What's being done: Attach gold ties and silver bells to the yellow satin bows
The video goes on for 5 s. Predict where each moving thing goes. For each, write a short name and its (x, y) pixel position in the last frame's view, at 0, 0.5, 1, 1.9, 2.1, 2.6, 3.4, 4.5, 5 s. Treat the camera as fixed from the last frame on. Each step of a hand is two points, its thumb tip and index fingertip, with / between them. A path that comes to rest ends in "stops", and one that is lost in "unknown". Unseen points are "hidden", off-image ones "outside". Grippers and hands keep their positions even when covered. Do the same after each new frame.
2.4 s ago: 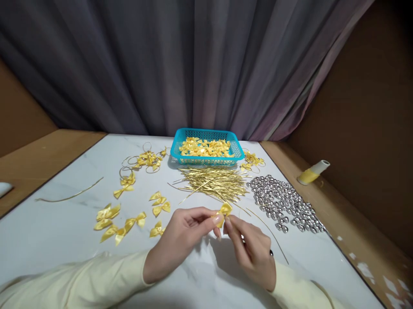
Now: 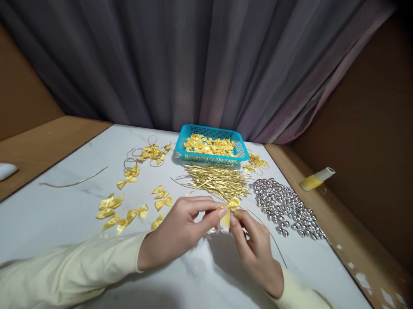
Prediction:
yellow satin bow: (230, 209) (230, 211) (235, 220) (239, 227) (243, 213) (227, 209) (232, 216) (228, 220) (218, 229)
left hand: (224, 211)/(229, 223) (221, 216)/(227, 223) (219, 230)/(238, 222) (228, 236)/(239, 231) (229, 214)/(232, 212) (226, 211)/(226, 232) (230, 220)/(228, 239) (225, 225)/(218, 239) (220, 228)/(214, 240)
right hand: (233, 223)/(228, 231) (238, 224)/(232, 228) (236, 225)/(234, 245) (233, 228)/(233, 242) (247, 219)/(240, 223) (233, 224)/(229, 223) (234, 231)/(228, 240) (235, 224)/(243, 238) (223, 222)/(235, 238)

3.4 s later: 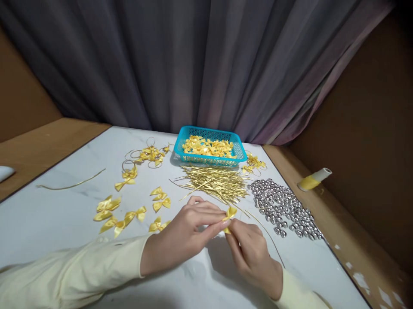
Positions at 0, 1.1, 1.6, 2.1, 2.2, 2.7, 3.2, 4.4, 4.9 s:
yellow satin bow: (230, 216) (225, 221) (216, 230) (215, 231) (215, 230) (221, 228) (222, 232) (228, 271) (226, 269)
needle with yellow thread: hidden hidden hidden hidden hidden hidden hidden (300, 186) (300, 200)
left hand: (227, 221)/(226, 239) (223, 225)/(216, 240) (218, 229)/(212, 241) (214, 232)/(213, 243) (214, 231)/(213, 243) (218, 231)/(213, 250) (221, 230)/(217, 249) (231, 272)/(224, 290) (230, 270)/(225, 286)
right hand: (232, 232)/(226, 241) (233, 224)/(241, 238) (220, 223)/(233, 239) (215, 216)/(230, 236) (215, 215)/(229, 235) (226, 205)/(236, 231) (221, 214)/(233, 236) (307, 174)/(311, 189) (317, 166)/(302, 176)

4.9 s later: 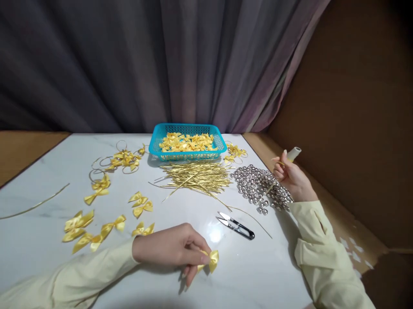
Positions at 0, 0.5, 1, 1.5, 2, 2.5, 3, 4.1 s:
yellow satin bow: (210, 261) (217, 258) (218, 259) (217, 262) (216, 263) stops
needle with yellow thread: (274, 183) (235, 239) (235, 240) (235, 243) (234, 243) (236, 243) (236, 242) (258, 228)
left hand: (213, 262)/(210, 277) (218, 256)/(219, 272) (218, 259)/(221, 274) (219, 262)/(222, 278) (218, 264)/(219, 278) (217, 265)/(217, 277) stops
right hand: (283, 149)/(273, 161) (284, 206)/(271, 196) (283, 210)/(280, 218) (287, 220)/(275, 221) (278, 216)/(267, 213) (265, 213)/(261, 209) (256, 214)/(260, 209) (260, 207)/(261, 210)

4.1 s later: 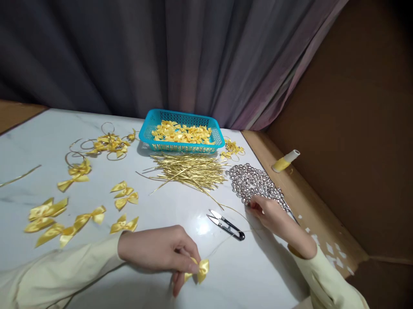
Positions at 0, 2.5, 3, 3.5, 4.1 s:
yellow satin bow: (200, 270) (173, 196) (180, 217) (182, 235) (181, 255)
needle with yellow thread: (249, 230) hidden hidden hidden (245, 33)
left hand: (202, 272)/(199, 286) (167, 203)/(178, 209) (180, 219)/(189, 231) (183, 232)/(198, 249) (184, 271)/(185, 288)

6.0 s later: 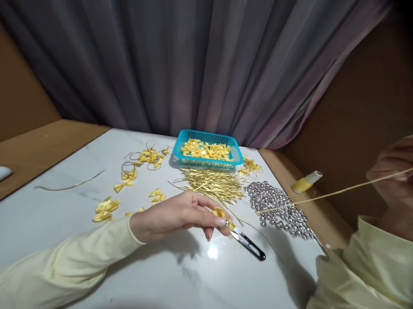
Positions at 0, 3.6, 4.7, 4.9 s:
yellow satin bow: (223, 217) (225, 215) (208, 211) (206, 213)
small silver bell: (226, 224) (216, 214) (200, 204) (198, 204)
left hand: (227, 224)/(233, 227) (224, 202)/(223, 222) (215, 212)/(217, 205) (215, 212)/(215, 206)

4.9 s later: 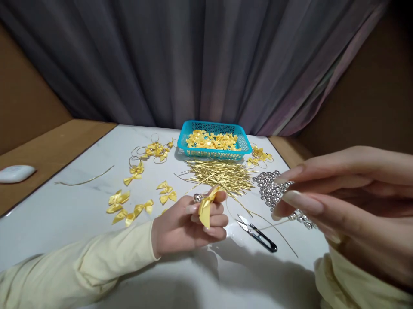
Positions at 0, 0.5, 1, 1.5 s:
yellow satin bow: (206, 207) (202, 209) (200, 207) (196, 206)
needle with yellow thread: (274, 226) (247, 222) (234, 216) (209, 201)
small silver bell: (197, 197) (193, 198) (191, 198) (187, 196)
left hand: (216, 205)/(216, 199) (216, 204)/(212, 198) (214, 199)/(200, 197) (216, 197)/(209, 189)
right hand: (285, 200)/(288, 181) (254, 215)/(256, 224) (247, 213)/(244, 223) (230, 209)/(219, 215)

